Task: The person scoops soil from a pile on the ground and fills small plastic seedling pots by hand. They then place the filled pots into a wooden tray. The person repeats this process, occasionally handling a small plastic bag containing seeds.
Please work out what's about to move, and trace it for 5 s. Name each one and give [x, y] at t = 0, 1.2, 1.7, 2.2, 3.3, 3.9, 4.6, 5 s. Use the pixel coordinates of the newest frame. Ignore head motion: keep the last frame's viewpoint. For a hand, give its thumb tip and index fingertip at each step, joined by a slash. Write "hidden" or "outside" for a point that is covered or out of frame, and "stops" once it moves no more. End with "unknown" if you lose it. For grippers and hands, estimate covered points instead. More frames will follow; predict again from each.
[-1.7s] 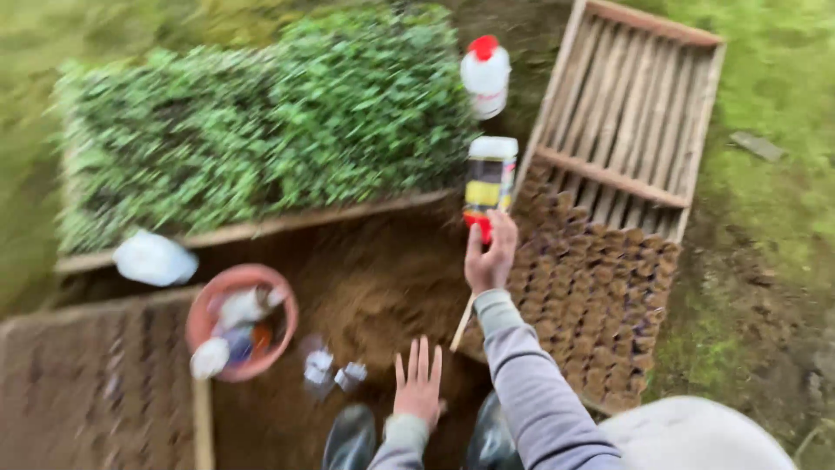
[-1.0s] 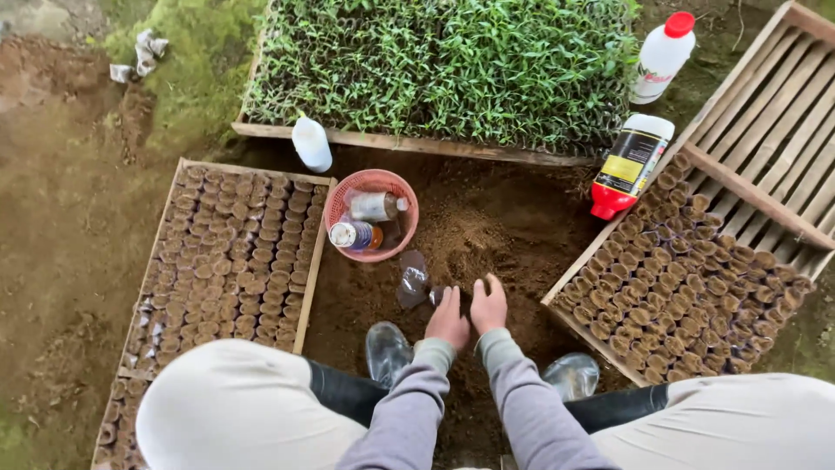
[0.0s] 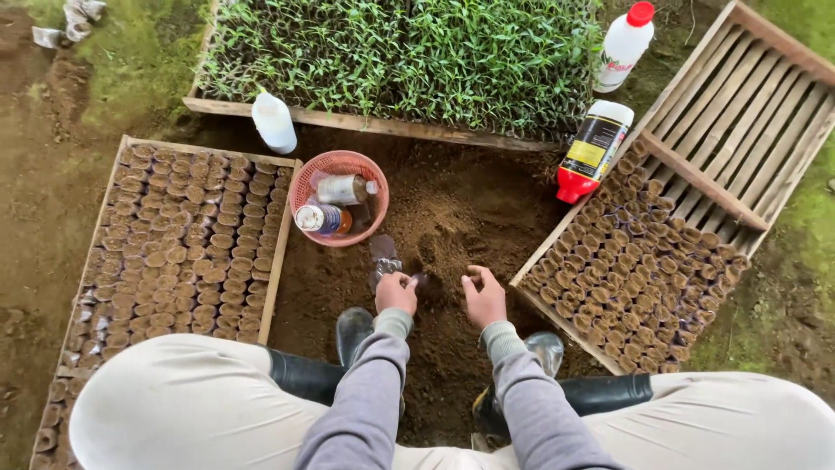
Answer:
small clear plastic seedling pot: [417, 281] [451, 264] [457, 271] [449, 274] [461, 279] stops
left hand: [416, 282]/[409, 286] [447, 266]/[439, 259] [461, 290]/[458, 274] [433, 281]/[448, 271] [455, 295]/[453, 282] [465, 302]/[464, 281] [478, 322]/[465, 279] [479, 318]/[461, 283]
right hand: [465, 277]/[469, 268] [447, 273]/[449, 272] [457, 271]/[460, 277] [453, 280]/[450, 276] [469, 258]/[466, 263] [475, 253]/[471, 258] [474, 255]/[470, 262] [469, 260]/[469, 268]

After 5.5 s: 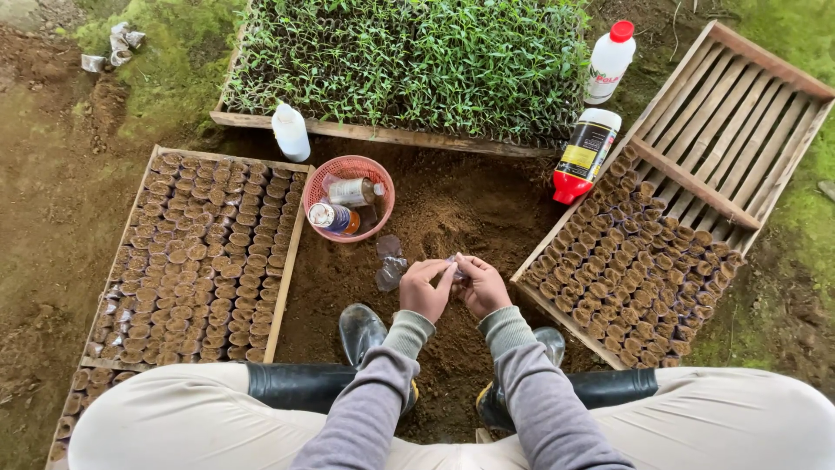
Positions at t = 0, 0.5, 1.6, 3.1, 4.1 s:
small clear plastic seedling pot: [455, 268] [454, 265] [450, 269] [429, 244] [434, 249]
left hand: [455, 267]/[453, 265] [461, 273]/[457, 270] [461, 303]/[457, 276] [438, 292]/[430, 258] [434, 270]/[438, 259]
right hand: [456, 254]/[455, 261] [463, 251]/[461, 259] [455, 264]/[453, 270] [430, 235]/[434, 216] [443, 251]/[438, 238]

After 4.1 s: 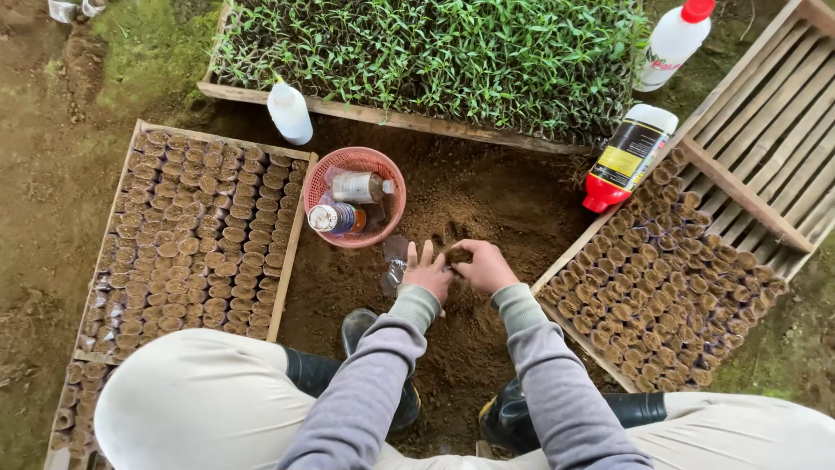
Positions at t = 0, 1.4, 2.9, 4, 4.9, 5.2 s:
right hand: [455, 265]/[450, 249] [467, 275]/[454, 274] [461, 273]/[453, 253] [454, 274]/[450, 262] [479, 272]/[469, 256] [468, 281]/[464, 256]

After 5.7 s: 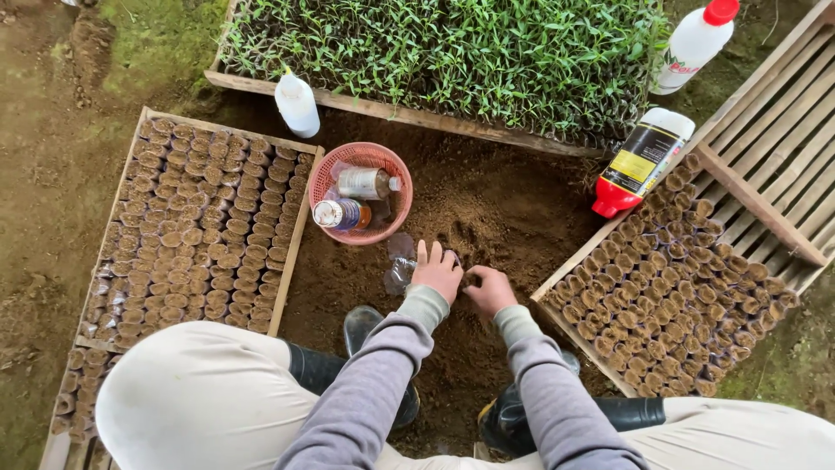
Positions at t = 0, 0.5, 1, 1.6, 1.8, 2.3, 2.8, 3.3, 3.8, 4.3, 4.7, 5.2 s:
small clear plastic seedling pot: [454, 261] [456, 264] [458, 265] [454, 259] [453, 259] [451, 259] [457, 264] [454, 263] [456, 272] [460, 288] [463, 292] [467, 302]
left hand: [450, 277]/[455, 270] [455, 278]/[458, 272] [454, 279]/[457, 272] [453, 277]/[450, 274] [456, 275]/[453, 273] [451, 275]/[449, 274] [454, 275]/[452, 272] [447, 283]/[451, 278] [436, 257]/[434, 256] [444, 254]/[475, 267] [439, 253]/[476, 274] [453, 264]/[482, 289]
right hand: [469, 287]/[465, 273] [461, 267]/[456, 251] [474, 278]/[458, 263] [459, 288]/[463, 260] [456, 296]/[461, 271] [463, 277]/[460, 264] [468, 269]/[457, 256] [458, 274]/[456, 268] [461, 277]/[460, 271] [462, 308]/[460, 291] [456, 322]/[451, 291] [453, 317]/[479, 263]

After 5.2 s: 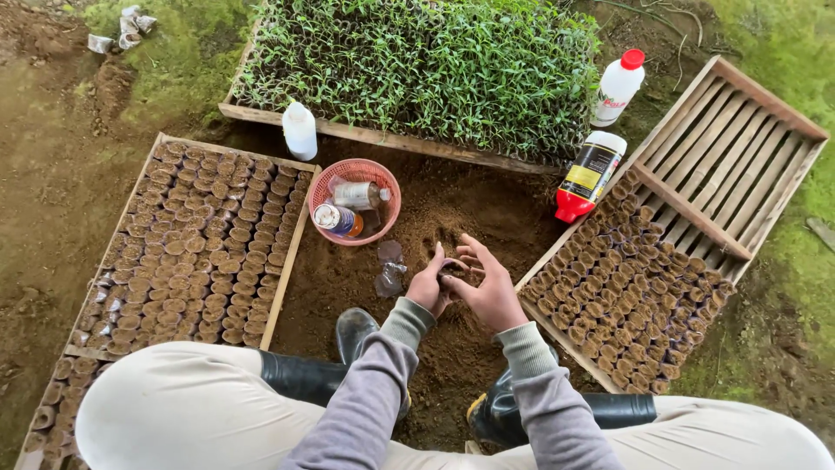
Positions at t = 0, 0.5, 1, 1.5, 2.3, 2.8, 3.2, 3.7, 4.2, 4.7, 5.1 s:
small clear plastic seedling pot: [453, 273] [437, 266] [438, 268] [438, 267] [442, 266] [439, 266] [437, 267] [416, 260] [417, 258] [433, 266] [454, 272]
left hand: [439, 244]/[465, 266] [418, 235]/[445, 256] [420, 238]/[451, 255] [421, 238]/[451, 254] [428, 241]/[456, 257] [423, 238]/[454, 255] [420, 241]/[448, 257] [399, 235]/[428, 250] [403, 236]/[430, 250] [420, 241]/[447, 258] [444, 246]/[465, 266]
right hand: [442, 280]/[461, 234] [431, 294]/[441, 245] [431, 298]/[433, 252] [424, 303]/[426, 257] [434, 276]/[437, 273] [436, 280]/[437, 263] [430, 283]/[431, 262] [444, 281]/[450, 261] [439, 267]/[435, 261] [488, 223]/[471, 233] [514, 207]/[481, 230]

